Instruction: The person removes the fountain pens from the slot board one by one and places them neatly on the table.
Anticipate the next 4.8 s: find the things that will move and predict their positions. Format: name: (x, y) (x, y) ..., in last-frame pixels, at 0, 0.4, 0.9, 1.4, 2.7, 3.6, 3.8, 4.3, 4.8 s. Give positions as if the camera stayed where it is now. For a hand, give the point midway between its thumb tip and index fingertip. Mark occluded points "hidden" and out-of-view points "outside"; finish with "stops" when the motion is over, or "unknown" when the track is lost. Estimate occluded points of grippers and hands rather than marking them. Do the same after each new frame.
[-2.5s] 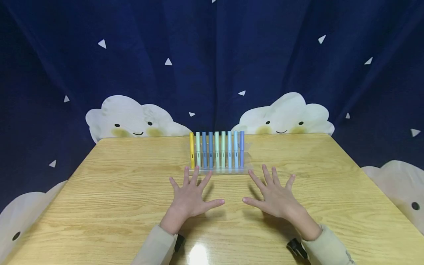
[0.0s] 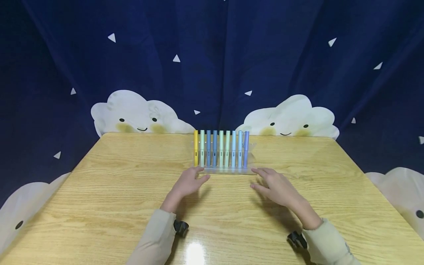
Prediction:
periwinkle purple fountain pen: (246, 149) (246, 149) (246, 149) (246, 149) (246, 149) (247, 147) (250, 146) (253, 148) (259, 152)
left hand: (208, 171) (202, 170) (195, 168) stops
right hand: (252, 176) (255, 171) (255, 164) (255, 156) (248, 153) (247, 149) (249, 147) (256, 144) (260, 150)

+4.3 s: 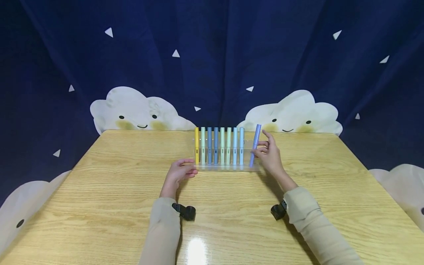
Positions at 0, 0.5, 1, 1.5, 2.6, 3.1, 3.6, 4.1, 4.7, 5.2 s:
periwinkle purple fountain pen: (255, 146) (261, 149) (263, 154) (263, 159) (262, 162) stops
right hand: (258, 141) (262, 147) (265, 152) (263, 156) (265, 157) (265, 153) (260, 150) (250, 148) (243, 147) (241, 147)

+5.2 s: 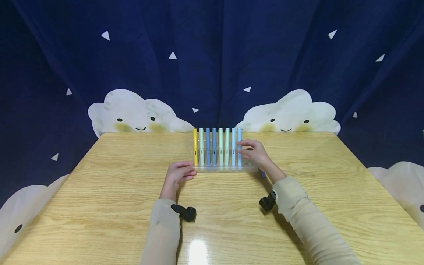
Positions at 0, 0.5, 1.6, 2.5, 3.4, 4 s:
light blue fountain pen: (240, 147) (241, 146) (253, 145) (264, 148) (268, 158) (268, 161)
right hand: (240, 147) (241, 146) (253, 143) (265, 144) (269, 153) (268, 157)

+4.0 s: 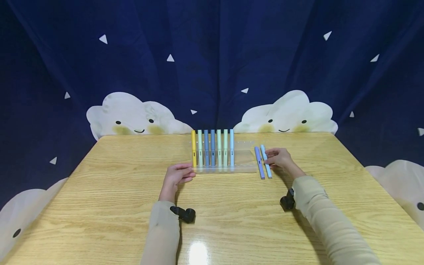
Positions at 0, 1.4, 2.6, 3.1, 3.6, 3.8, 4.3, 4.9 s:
right hand: (266, 157) (266, 150) (243, 148) (235, 149) (232, 150) (232, 150) (233, 148) (237, 144)

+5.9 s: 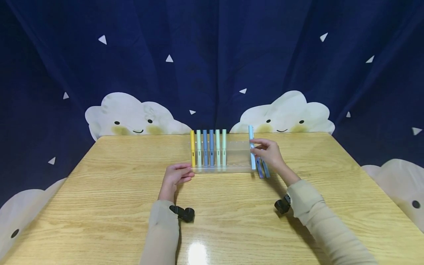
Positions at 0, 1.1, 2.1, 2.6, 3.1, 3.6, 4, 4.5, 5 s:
light blue fountain pen: (252, 147) (270, 153) (270, 161) stops
right hand: (252, 146) (271, 149) (271, 157) (270, 158) (272, 154) (266, 148) (260, 149) (249, 148) (237, 149)

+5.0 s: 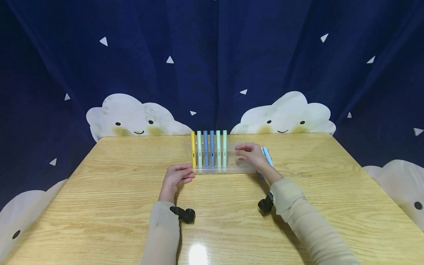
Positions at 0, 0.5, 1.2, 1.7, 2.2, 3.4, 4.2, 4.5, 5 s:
pale green fountain pen: (225, 149) (225, 149) (224, 149) (225, 149) (226, 148) (237, 146) (255, 147) (262, 148) (272, 151)
right hand: (238, 150) (229, 150) (225, 149) (225, 150) (226, 149) (237, 145) (254, 146) (261, 146) (271, 147)

